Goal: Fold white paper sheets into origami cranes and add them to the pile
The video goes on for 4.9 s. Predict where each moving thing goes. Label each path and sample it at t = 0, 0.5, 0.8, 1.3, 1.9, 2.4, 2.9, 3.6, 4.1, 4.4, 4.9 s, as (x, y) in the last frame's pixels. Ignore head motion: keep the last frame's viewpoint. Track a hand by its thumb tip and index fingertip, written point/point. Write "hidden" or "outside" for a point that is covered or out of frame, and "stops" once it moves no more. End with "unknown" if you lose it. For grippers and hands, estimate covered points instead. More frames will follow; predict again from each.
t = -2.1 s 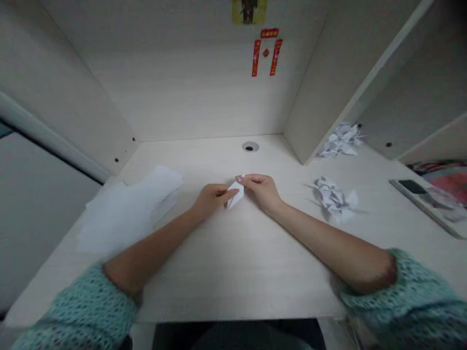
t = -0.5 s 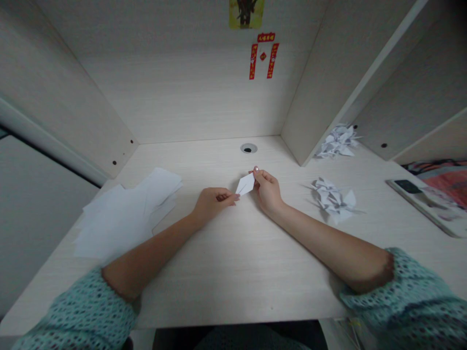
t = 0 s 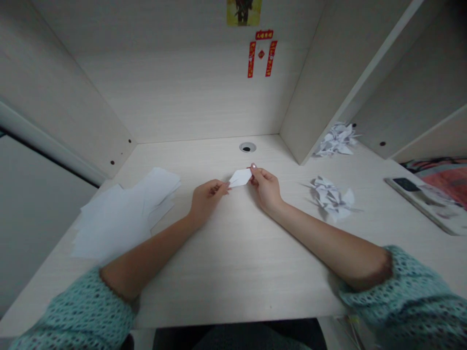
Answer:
partly folded white origami paper: (240, 178) (231, 181) (228, 179) (230, 180) (229, 179) (230, 182) (233, 180) stops
left hand: (229, 184)/(229, 193) (229, 181)/(230, 186) (223, 178)/(226, 182) (224, 180)/(228, 184) (228, 182)/(225, 173) (229, 184)/(230, 178) (231, 188)/(230, 184) (231, 186)/(229, 183) stops
right hand: (253, 165)/(251, 177) (241, 173)/(239, 176) (231, 190)/(234, 169) (232, 188)/(227, 182) (232, 187)/(228, 183) (232, 187)/(230, 184) (237, 180)/(235, 182) stops

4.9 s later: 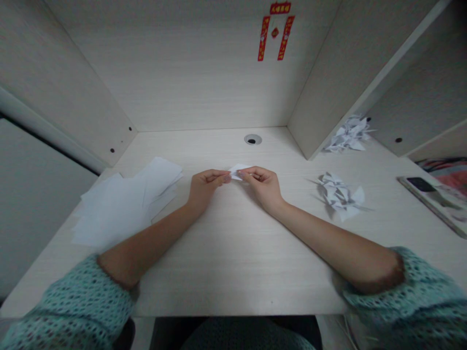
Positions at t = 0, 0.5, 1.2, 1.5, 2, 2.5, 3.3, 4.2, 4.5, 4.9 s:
left hand: (231, 176)/(229, 173) (230, 175)/(228, 174) (231, 175)/(228, 173) (232, 176)/(231, 171) (230, 175)/(230, 170) (230, 174)/(229, 168) (224, 169)/(224, 161) (230, 174)/(229, 164) stops

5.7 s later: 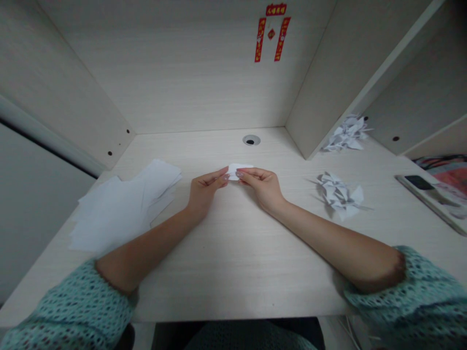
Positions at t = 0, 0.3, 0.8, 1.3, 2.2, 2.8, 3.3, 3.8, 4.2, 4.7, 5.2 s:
left hand: (229, 177)/(227, 169) (229, 176)/(227, 168) (227, 176)/(224, 164) (235, 180)/(231, 172) (236, 180)/(234, 185) (237, 180)/(235, 187) (236, 179)/(233, 188) (229, 174)/(227, 177) (230, 177)/(221, 164) (232, 181)/(215, 168) (231, 180)/(232, 167)
right hand: (239, 174)/(238, 172) (239, 173)/(238, 172) (240, 173)/(243, 170) (240, 175)/(251, 174) (234, 181)/(250, 172) (241, 173)/(251, 168) (235, 178)/(234, 179) (233, 182)/(230, 183) (234, 181)/(234, 184) (240, 176)/(236, 173) (234, 179)/(232, 173)

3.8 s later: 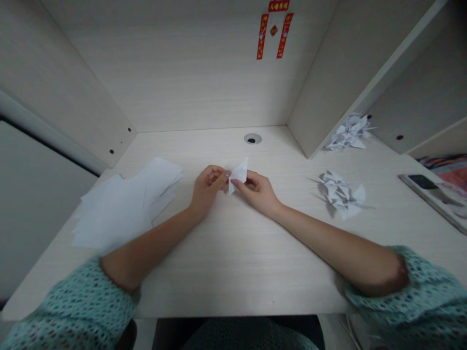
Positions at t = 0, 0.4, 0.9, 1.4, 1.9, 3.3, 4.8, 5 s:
partly folded white origami paper: (238, 175) (233, 169) (229, 171) (235, 171) (233, 175) (231, 173) stops
left hand: (230, 173)/(227, 176) (231, 176)/(222, 163) (233, 180)/(216, 167) (232, 179)/(233, 165) (232, 179)/(233, 170) (232, 175)/(231, 176) (228, 173)/(228, 171) (228, 174)/(228, 170)
right hand: (234, 181)/(231, 182) (235, 180)/(235, 183) (241, 175)/(237, 172) (235, 178)/(233, 172) stops

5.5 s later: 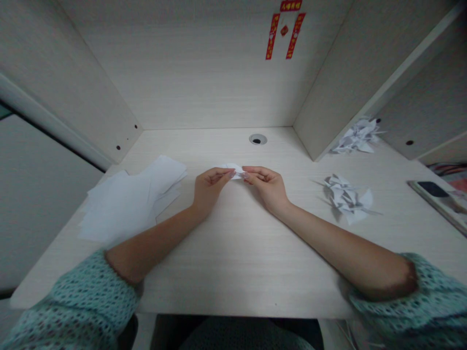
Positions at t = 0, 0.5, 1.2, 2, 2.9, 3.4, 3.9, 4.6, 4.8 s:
left hand: (235, 175)/(235, 172) (234, 173)/(233, 172) (234, 172)/(233, 172) (234, 173)/(231, 173) (232, 173)/(220, 178) (236, 175)/(222, 180) (234, 173)/(215, 171) (234, 173)/(214, 166) (233, 173)/(215, 164)
right hand: (243, 176)/(243, 170) (242, 177)/(243, 172) (242, 176)/(243, 172) (243, 177)/(244, 173) (243, 177)/(244, 165) (239, 180)/(240, 169) (239, 180)/(243, 172) (238, 183)/(242, 173) (237, 184)/(242, 173)

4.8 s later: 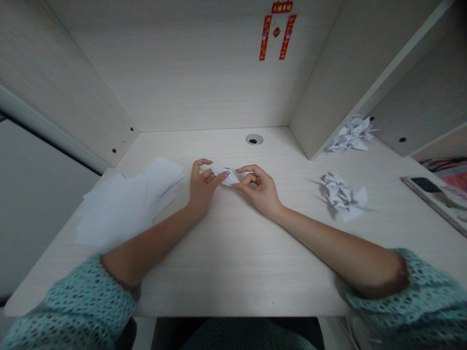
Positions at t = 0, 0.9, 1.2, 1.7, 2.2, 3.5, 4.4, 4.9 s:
left hand: (229, 174)/(211, 166) (223, 171)/(211, 167) (222, 170)/(212, 168) (224, 172)/(215, 169) (230, 175)/(229, 174) (231, 177)/(232, 177) (231, 175)/(230, 172) (229, 174)/(228, 173)
right hand: (233, 185)/(238, 174) (243, 171)/(238, 168) (233, 181)/(231, 184) (234, 181)/(234, 184) (237, 177)/(237, 173) (237, 179)/(237, 177) (239, 176)/(239, 174) (238, 176)/(239, 173)

